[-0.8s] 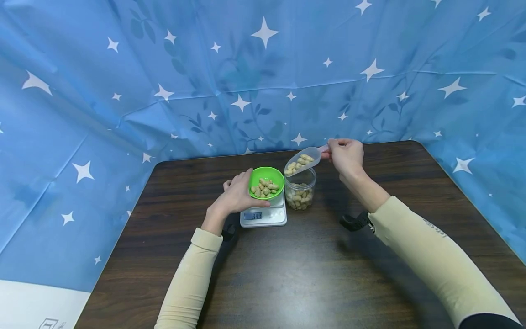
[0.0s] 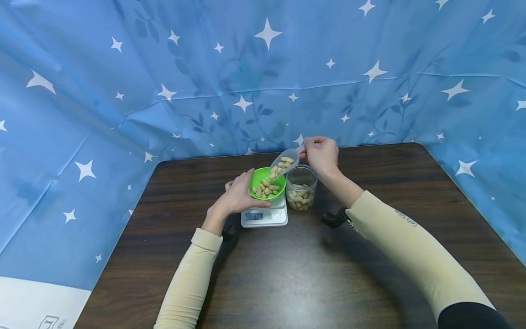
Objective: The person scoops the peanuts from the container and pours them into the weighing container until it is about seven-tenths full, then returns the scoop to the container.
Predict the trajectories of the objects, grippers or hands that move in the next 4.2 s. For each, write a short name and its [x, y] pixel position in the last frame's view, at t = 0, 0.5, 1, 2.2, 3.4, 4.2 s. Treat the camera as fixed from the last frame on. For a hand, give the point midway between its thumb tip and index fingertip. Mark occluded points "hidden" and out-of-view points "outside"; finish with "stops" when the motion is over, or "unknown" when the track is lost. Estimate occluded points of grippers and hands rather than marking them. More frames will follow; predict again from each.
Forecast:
translucent plastic scoop: [286, 162] [277, 161] [290, 155] [299, 175] [298, 182] [306, 168]
left hand: [266, 186] [266, 185] [264, 185] [302, 181] stops
right hand: [309, 139] [296, 136] [307, 127] [302, 163] [303, 159] [323, 141]

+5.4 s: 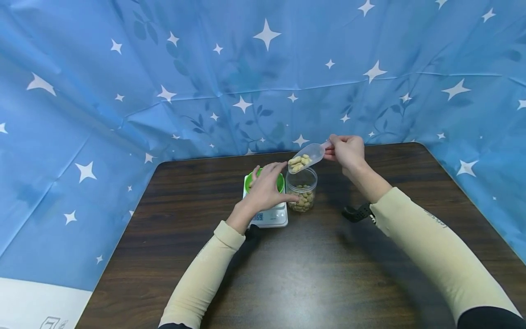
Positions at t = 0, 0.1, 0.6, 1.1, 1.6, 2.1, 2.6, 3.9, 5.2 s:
translucent plastic scoop: [307, 156] [305, 154] [289, 157] [283, 155] [299, 150] [306, 163] [304, 174] [303, 175] [311, 164]
left hand: [296, 180] [289, 179] [264, 184] [264, 186] [265, 182] [288, 174] [300, 177] [303, 182] [303, 182]
right hand: [334, 138] [332, 135] [312, 135] [301, 131] [320, 122] [318, 137] [306, 155] [315, 150] [335, 142]

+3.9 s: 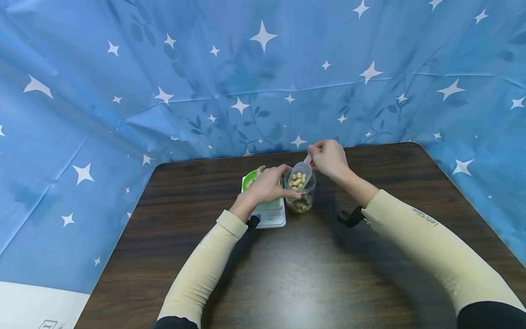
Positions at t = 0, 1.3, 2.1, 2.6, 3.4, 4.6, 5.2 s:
translucent plastic scoop: [300, 175] [308, 164] [306, 160] [304, 158] [287, 161] [278, 161] [297, 155]
left hand: [300, 182] [300, 182] [300, 181] [289, 178] [263, 183] stops
right hand: [312, 151] [331, 143] [329, 140] [329, 138] [310, 139] [297, 133] [319, 127]

